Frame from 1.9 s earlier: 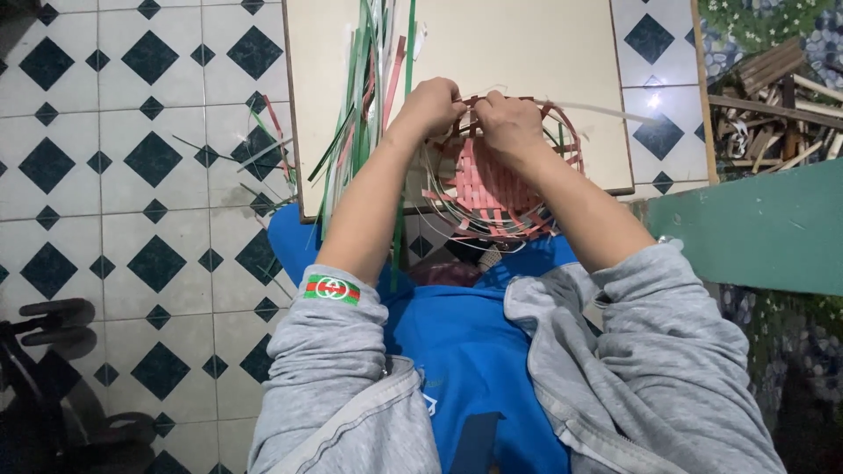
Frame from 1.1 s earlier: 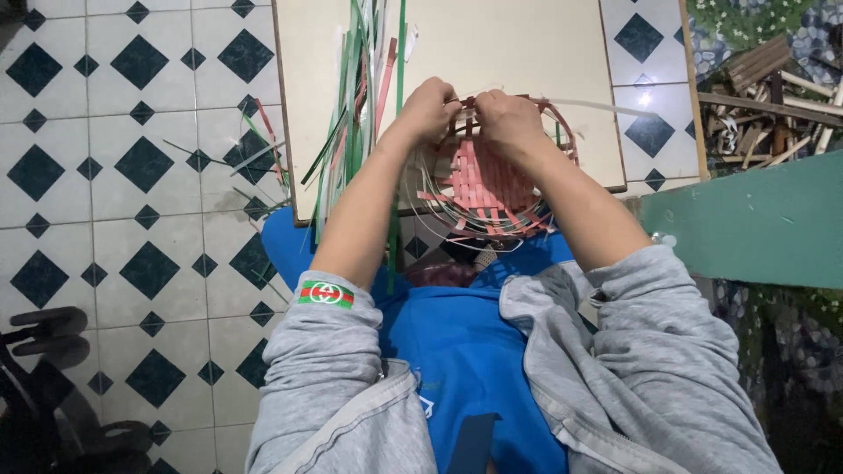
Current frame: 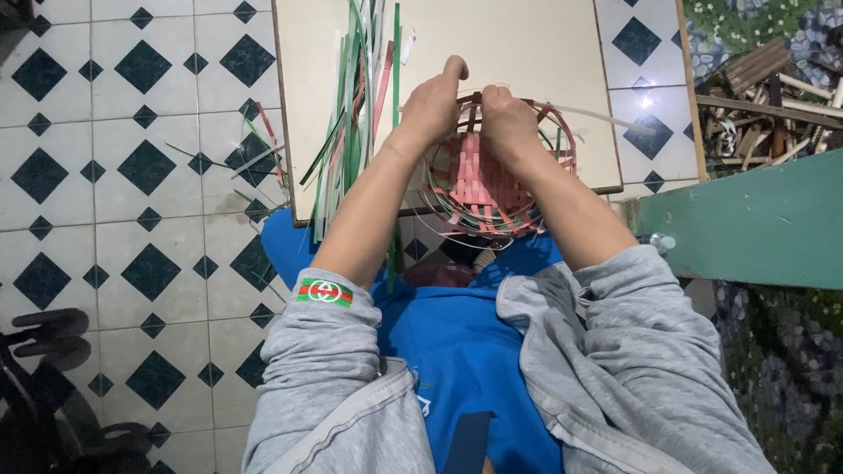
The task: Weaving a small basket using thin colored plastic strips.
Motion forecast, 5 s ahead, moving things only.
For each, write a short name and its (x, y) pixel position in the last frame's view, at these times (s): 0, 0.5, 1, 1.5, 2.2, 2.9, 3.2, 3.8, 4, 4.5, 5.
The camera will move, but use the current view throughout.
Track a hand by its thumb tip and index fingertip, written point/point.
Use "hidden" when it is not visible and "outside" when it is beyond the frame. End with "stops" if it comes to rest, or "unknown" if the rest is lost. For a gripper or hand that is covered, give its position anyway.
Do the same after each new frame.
left hand: (436, 102)/(459, 79) (446, 102)/(468, 71) (446, 103)/(464, 79) (446, 112)/(459, 75) (447, 115)/(454, 84) (444, 120)/(455, 95) (433, 109)/(455, 93) (447, 90)/(458, 80) (464, 143)/(479, 130) (469, 139)/(472, 94) (454, 148)/(467, 115)
right hand: (504, 111)/(493, 107) (502, 112)/(492, 106) (489, 112)/(481, 108) (490, 105)/(489, 109) (459, 133)/(466, 126) (464, 126)/(454, 128) (467, 125)/(466, 138) (487, 107)/(485, 111) (502, 100)/(504, 98) stops

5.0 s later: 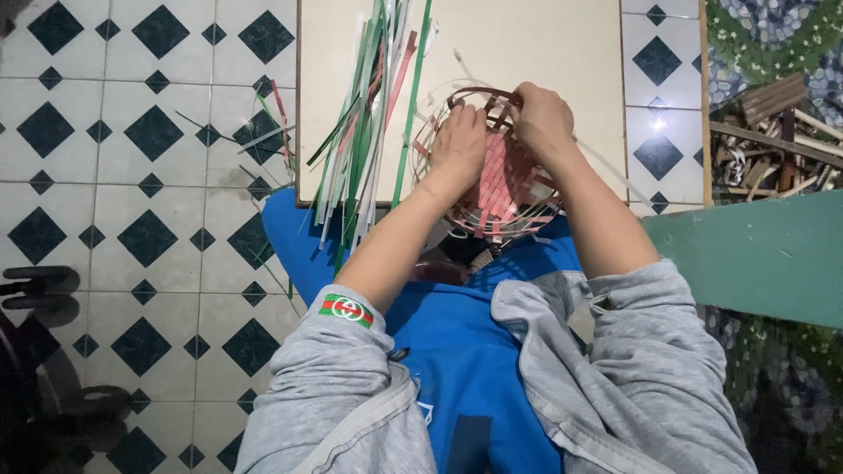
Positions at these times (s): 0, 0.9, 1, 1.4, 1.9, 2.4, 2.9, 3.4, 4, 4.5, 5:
left hand: (465, 146)/(481, 115) (494, 136)/(491, 100) (491, 135)/(489, 100) (474, 145)/(492, 108) (485, 182)/(489, 162) (484, 200)/(493, 167) (484, 193)/(494, 162) (478, 189)/(492, 161) (481, 191)/(492, 165) (492, 176)/(492, 156) (495, 186)/(496, 153)
right hand: (513, 107)/(518, 104) (526, 111)/(513, 108) (527, 111)/(514, 110) (522, 117)/(520, 88) (519, 82)/(507, 78) (495, 49)/(481, 52) (476, 79)/(463, 76) (485, 68)/(467, 63) (495, 57)/(482, 57) (497, 128)/(500, 108) (488, 149)/(503, 102)

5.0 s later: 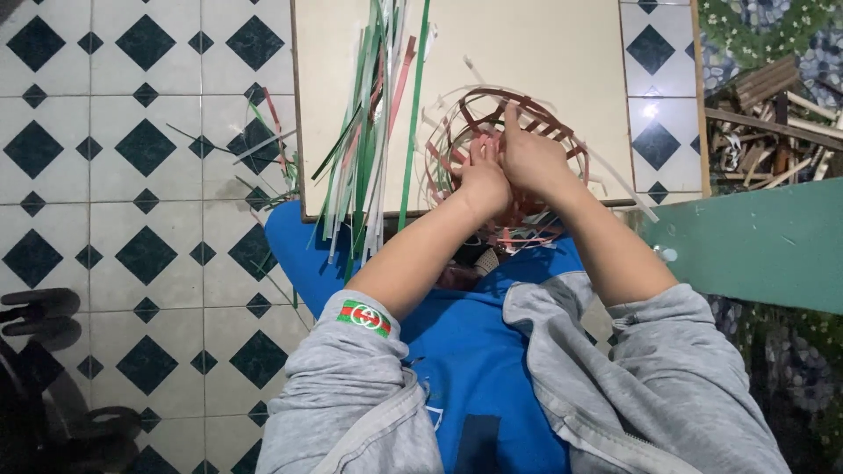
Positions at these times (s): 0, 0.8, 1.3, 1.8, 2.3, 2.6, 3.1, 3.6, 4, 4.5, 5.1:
left hand: (505, 188)/(503, 155) (511, 182)/(500, 165) (506, 182)/(504, 167) (486, 193)/(503, 169) (496, 186)/(499, 154) (504, 185)/(503, 173) (508, 181)/(501, 171) (487, 206)/(500, 185) (506, 186)/(504, 166) (507, 172)/(506, 166) (509, 177)/(507, 167)
right hand: (500, 155)/(513, 106) (486, 116)/(493, 115) (502, 132)/(499, 129) (506, 111)/(507, 124) (507, 135)/(505, 135) (495, 122)/(499, 111) (492, 121)/(499, 121) (501, 126)/(498, 104) (504, 144)/(504, 140) (522, 172)/(523, 169) (535, 184)/(537, 183)

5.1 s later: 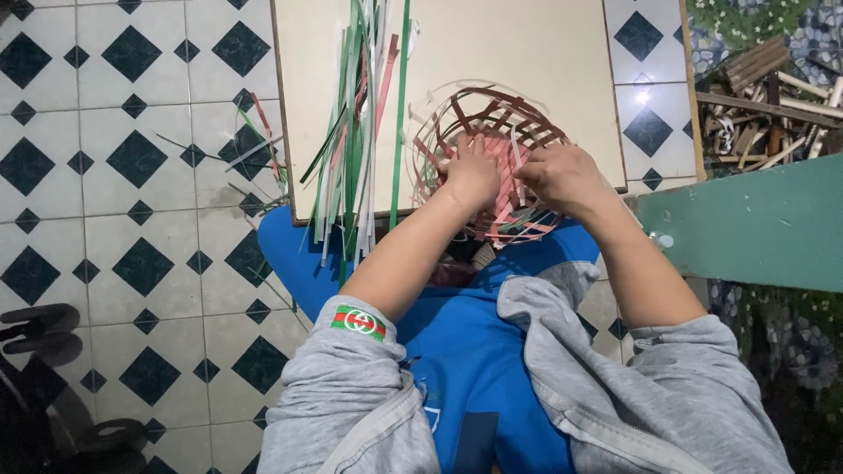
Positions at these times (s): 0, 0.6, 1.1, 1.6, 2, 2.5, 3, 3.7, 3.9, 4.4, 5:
left hand: (497, 174)/(494, 165) (494, 171)/(493, 164) (493, 170)/(495, 165) (488, 174)/(493, 161) (489, 172)/(493, 159) (493, 175)/(497, 157) (496, 171)/(491, 153) (505, 147)/(488, 110) (504, 145)/(488, 108) (506, 141)/(488, 111) (494, 152)/(484, 135)
right hand: (522, 180)/(525, 179) (525, 185)/(524, 179) (525, 184)/(521, 178) (507, 168)/(511, 164) (505, 131)/(504, 137) (505, 133)/(505, 135) (506, 136)/(508, 137) (502, 136)/(505, 136) (501, 133)/(501, 134) (504, 133)/(508, 133) (506, 127)/(507, 131)

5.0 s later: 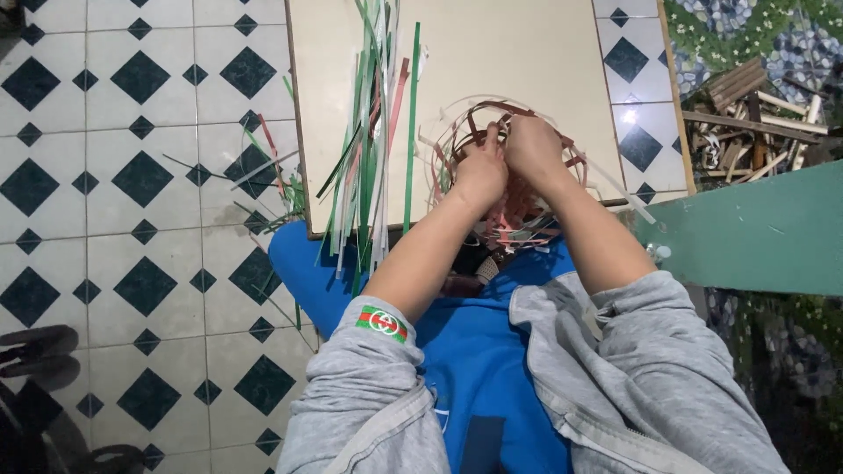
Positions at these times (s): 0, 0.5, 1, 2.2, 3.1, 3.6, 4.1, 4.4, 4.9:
left hand: (500, 164)/(490, 148) (504, 164)/(494, 133) (502, 167)/(493, 138) (495, 168)/(488, 148) (484, 195)/(493, 167) (498, 216)/(500, 184) (498, 213)/(502, 179) (485, 185)/(509, 169) (497, 221)/(506, 181)
right hand: (514, 139)/(514, 143) (516, 149)/(515, 155) (517, 140)/(521, 143) (518, 120)/(520, 122) (573, 90)/(569, 90) (528, 104)/(539, 116) (535, 99)/(524, 109) (534, 99)/(523, 112) (506, 91)/(501, 102)

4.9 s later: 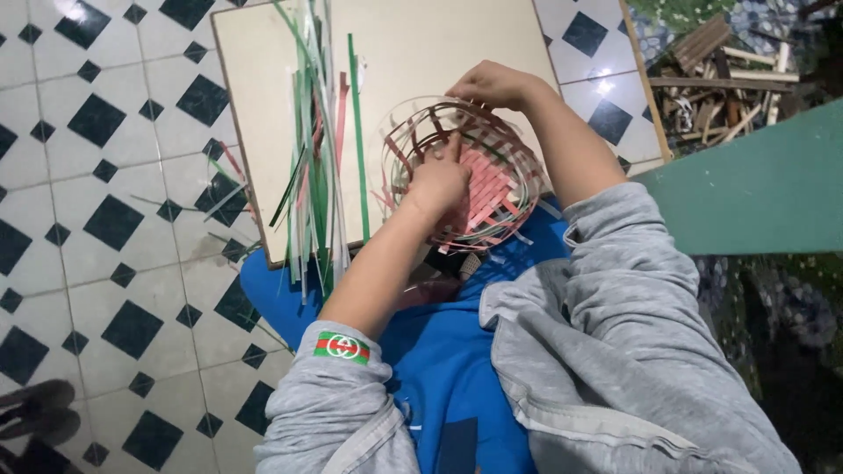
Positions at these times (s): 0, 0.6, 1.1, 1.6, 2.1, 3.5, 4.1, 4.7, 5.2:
left hand: (457, 230)/(463, 187) (447, 208)/(463, 175) (460, 176)/(455, 180) (454, 174)/(455, 182) (457, 171)/(452, 146) (459, 157)/(456, 146) (460, 164)/(458, 145) (459, 152)/(456, 148) (465, 156)/(466, 144)
right hand: (450, 96)/(448, 106) (429, 81)/(426, 63) (461, 134)/(458, 138) (456, 146)/(449, 142) (469, 136)/(451, 113) (530, 130)/(526, 124) (521, 184)/(518, 155) (517, 180)/(519, 172) (528, 182)/(525, 164)

